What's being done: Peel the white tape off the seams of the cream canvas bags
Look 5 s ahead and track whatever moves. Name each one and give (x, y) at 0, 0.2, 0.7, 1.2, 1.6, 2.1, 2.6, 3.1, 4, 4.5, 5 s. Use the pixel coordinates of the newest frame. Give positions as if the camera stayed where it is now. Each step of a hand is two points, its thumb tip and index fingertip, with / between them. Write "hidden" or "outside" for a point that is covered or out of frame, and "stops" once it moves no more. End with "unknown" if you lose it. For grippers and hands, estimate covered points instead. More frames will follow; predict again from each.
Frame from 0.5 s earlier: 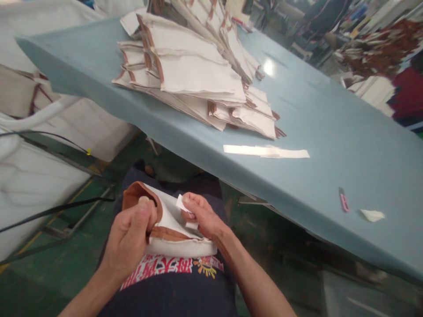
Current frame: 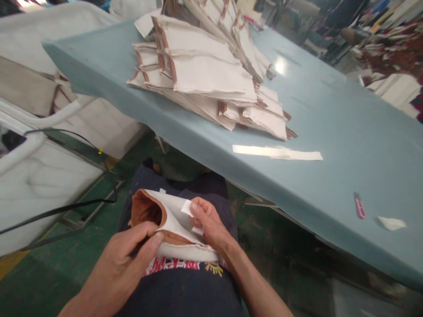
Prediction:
cream canvas bag with brown lining: (171, 225) (173, 218) (175, 215) (175, 216) (174, 216) (173, 214) (173, 213) (172, 213) (174, 221) (177, 212) (178, 212)
white tape strip: (190, 212) (200, 209) (191, 207) (191, 206) (191, 206) (192, 206) (191, 208) (191, 219) (185, 220) (186, 204) (192, 210)
left hand: (163, 229)/(156, 255) (169, 214)/(168, 234) (183, 198)/(168, 228) unknown
right hand: (190, 202)/(196, 211) (196, 205)/(206, 213) (184, 206)/(193, 214) (182, 203)/(189, 211) (181, 202)/(188, 211) (182, 201)/(189, 211) (181, 204)/(189, 213) (179, 204)/(189, 215) (181, 195)/(185, 212) (201, 220)/(209, 236) (225, 205)/(223, 198)

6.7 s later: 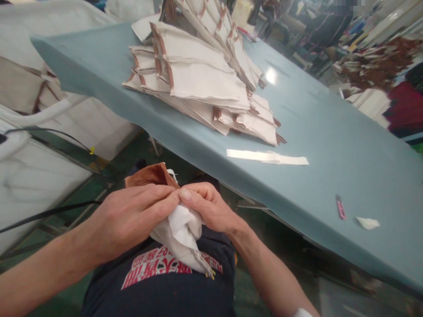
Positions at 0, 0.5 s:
white tape strip: (185, 226) (190, 242)
left hand: (164, 206)/(182, 204) (153, 200)/(159, 199)
right hand: (172, 193)/(187, 214) (191, 217)/(195, 234)

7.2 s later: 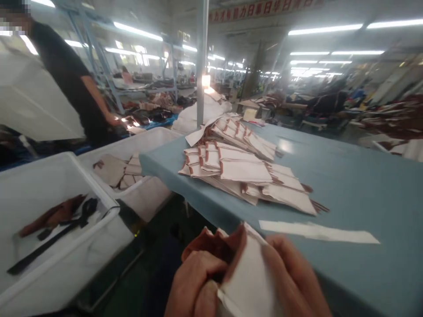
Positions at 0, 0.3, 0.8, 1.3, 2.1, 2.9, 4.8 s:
cream canvas bag with brown lining: (238, 277) (245, 284) (224, 306) (194, 286) (191, 302) (189, 302) (221, 284)
left hand: (212, 284)/(227, 283) (213, 289)/(217, 275) (212, 274)/(211, 300) (199, 277)/(198, 303) (204, 290)/outside (202, 273)/(202, 308) (240, 255)/(234, 280)
right hand: (257, 238)/(263, 259) (251, 235)/(256, 253) (217, 248)/(221, 259) (188, 293)/(207, 285) (202, 296)/(215, 303) (210, 314)/outside (270, 223)/(268, 227)

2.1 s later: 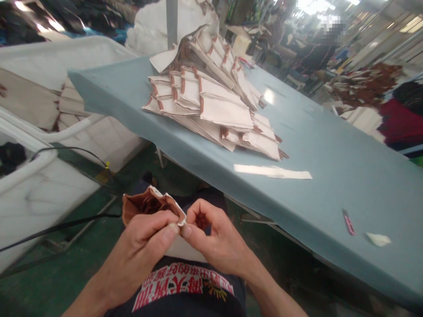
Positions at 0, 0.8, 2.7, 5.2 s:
cream canvas bag with brown lining: (165, 231) (163, 231) (193, 215) (214, 206)
white tape strip: hidden hidden (270, 167) (345, 176)
left hand: (178, 224)/(176, 247) (175, 210)/(176, 234) (214, 192)/(206, 211) (247, 174)/(243, 171)
right hand: (175, 229)/(189, 231) (184, 238)/(199, 250) (241, 167)/(239, 170) (376, 160)/(366, 161)

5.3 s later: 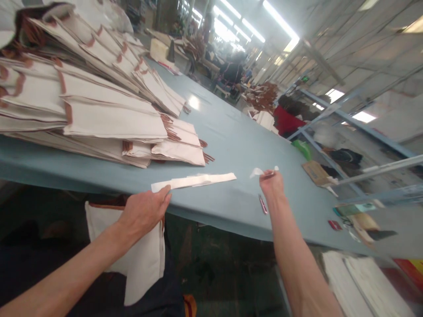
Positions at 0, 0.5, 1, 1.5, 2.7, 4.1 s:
cream canvas bag with brown lining: (132, 249) (132, 249) (108, 284) (84, 314) outside outside
white tape strip: (263, 172) (169, 200) (99, 272) (59, 315) outside outside
left hand: (167, 195)/(168, 190) (183, 258)/(189, 236) (98, 259)/(122, 251) (78, 304)/(109, 293) outside outside
right hand: (274, 155)/(268, 157) (187, 184)/(191, 191) (146, 246)/(150, 260) (148, 240)/(152, 247) outside outside

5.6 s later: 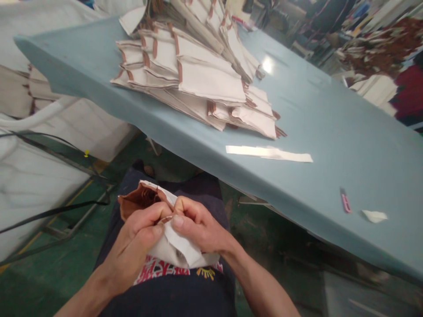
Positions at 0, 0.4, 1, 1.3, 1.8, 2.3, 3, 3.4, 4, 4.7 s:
cream canvas bag with brown lining: (167, 225) (159, 230) (147, 237) (149, 232) (156, 223) (157, 229) (152, 230) (156, 230) (161, 232) (161, 237)
white tape strip: (182, 244) (194, 257) (158, 259) (154, 251) (161, 238) (162, 243) (156, 247) (157, 255) (159, 285) (144, 259)
left hand: (165, 225)/(163, 240) (183, 242)/(171, 254) (142, 220)/(139, 237) (141, 212)/(136, 233) (134, 209)/(152, 209) (139, 215)/(166, 209) (146, 206)/(130, 224) (172, 213)/(136, 228) (159, 250)/(126, 266) (119, 197)/(97, 225)
right hand: (166, 226)/(182, 224) (158, 214)/(175, 214) (89, 262)/(112, 211) (136, 234)/(172, 219) (158, 204)/(161, 211) (156, 208)/(168, 209) (165, 217)/(166, 225) (151, 223)/(167, 229) (160, 255)/(169, 245) (174, 216)/(192, 211)

